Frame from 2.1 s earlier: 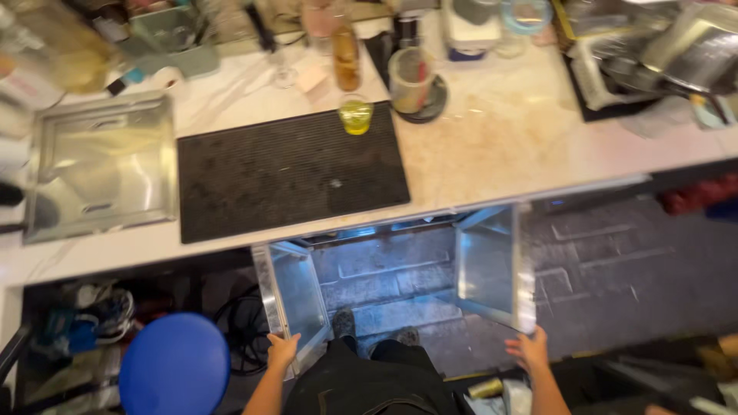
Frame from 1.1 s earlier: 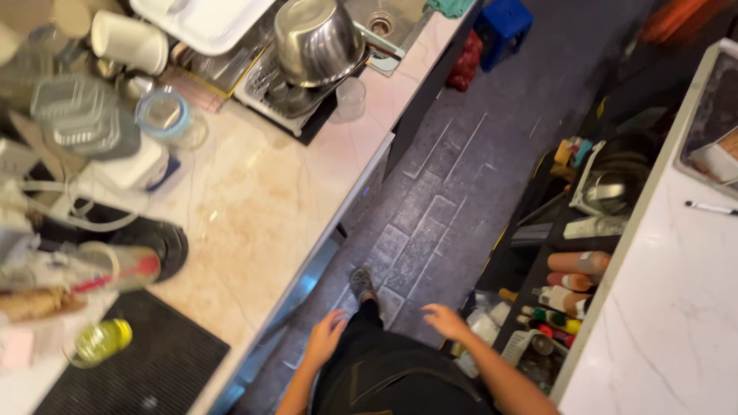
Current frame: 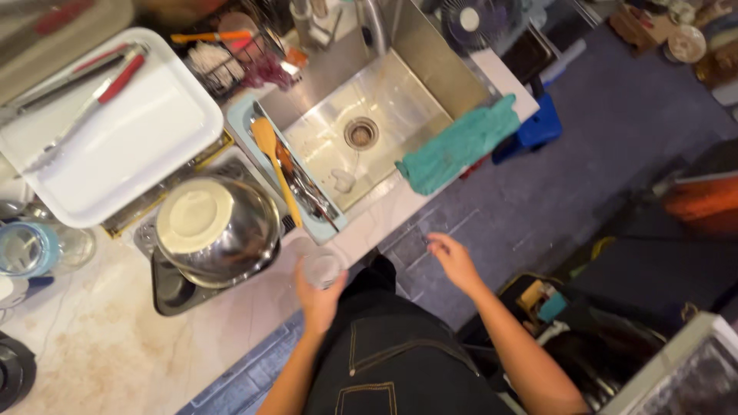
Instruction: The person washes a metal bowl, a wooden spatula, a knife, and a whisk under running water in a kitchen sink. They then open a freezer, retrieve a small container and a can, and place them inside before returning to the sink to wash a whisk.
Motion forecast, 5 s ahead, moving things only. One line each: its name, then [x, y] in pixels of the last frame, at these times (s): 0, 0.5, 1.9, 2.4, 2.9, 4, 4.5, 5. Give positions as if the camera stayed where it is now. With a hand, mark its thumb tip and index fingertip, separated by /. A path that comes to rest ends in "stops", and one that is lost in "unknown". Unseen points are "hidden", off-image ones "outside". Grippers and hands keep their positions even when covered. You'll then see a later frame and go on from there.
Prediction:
clear ribbed drinking glass: [322, 269] [379, 133] [389, 126] [392, 98] [417, 88] [429, 81] [409, 70] [432, 64]
purple mesh scrubber: [269, 67] [269, 67] [266, 79] [390, 61] [431, 63] [440, 60] [419, 60] [433, 60]
left hand: [343, 273]/[313, 255] [368, 126]/[371, 131] [372, 137]/[377, 137] [380, 102]/[375, 107] [395, 97]/[396, 91] [411, 76]/[406, 75] [405, 64]/[396, 67] [433, 71]/[415, 72]
right hand: [435, 246]/[431, 236] [354, 48]/[355, 13] [294, 88]/[266, 75] [395, 52]/[386, 54] [437, 59]/[426, 53] [440, 62]/[433, 61] [420, 55]/[414, 54] [433, 44]/[432, 59]

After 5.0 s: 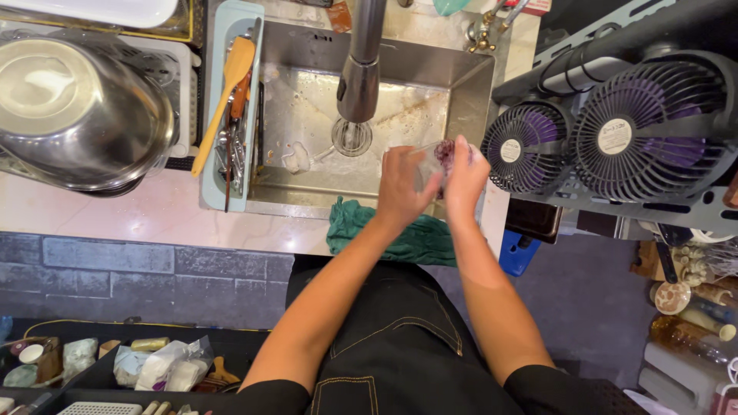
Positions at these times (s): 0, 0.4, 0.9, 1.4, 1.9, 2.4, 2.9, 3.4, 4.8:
clear ribbed drinking glass: [430, 165] [434, 173] [440, 151] [421, 142] [415, 163] [417, 179] [373, 150] [368, 117] [377, 129]
purple mesh scrubber: [446, 154] [459, 168] [442, 176] [443, 164] [459, 157] [438, 171] [423, 182] [329, 162] [305, 6]
left hand: [433, 167]/[417, 151] [421, 157]/[436, 154] [435, 167]/[434, 124] [422, 143]/[406, 128] [426, 185]/[406, 130] [410, 198]/[425, 159] [381, 176]/[370, 124] [386, 141]/[358, 76] [344, 106]/[370, 107]
right hand: [462, 140]/[451, 149] [471, 155]/[463, 158] [458, 151]/[460, 137] [435, 156]/[441, 130] [483, 133]/[486, 116] [404, 187]/[403, 183] [444, 159]/[429, 166] [360, 154]/[349, 151] [343, 104]/[355, 90]

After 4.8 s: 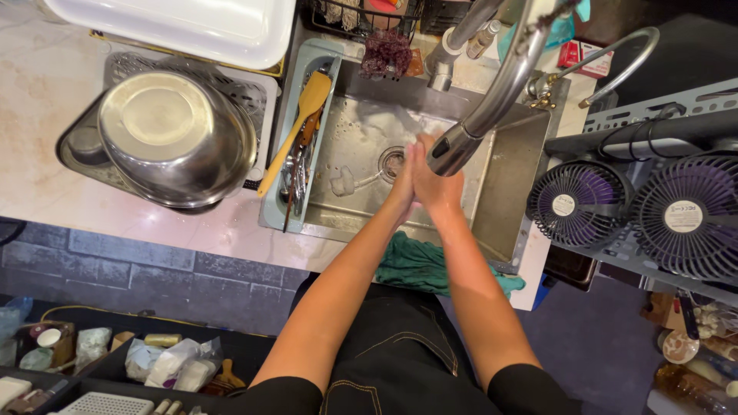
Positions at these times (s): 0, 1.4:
clear ribbed drinking glass: [438, 171] [423, 156]
left hand: [408, 145]/[427, 145] [437, 157]/[416, 134]
right hand: [416, 148]/[426, 135] [445, 146]/[423, 137]

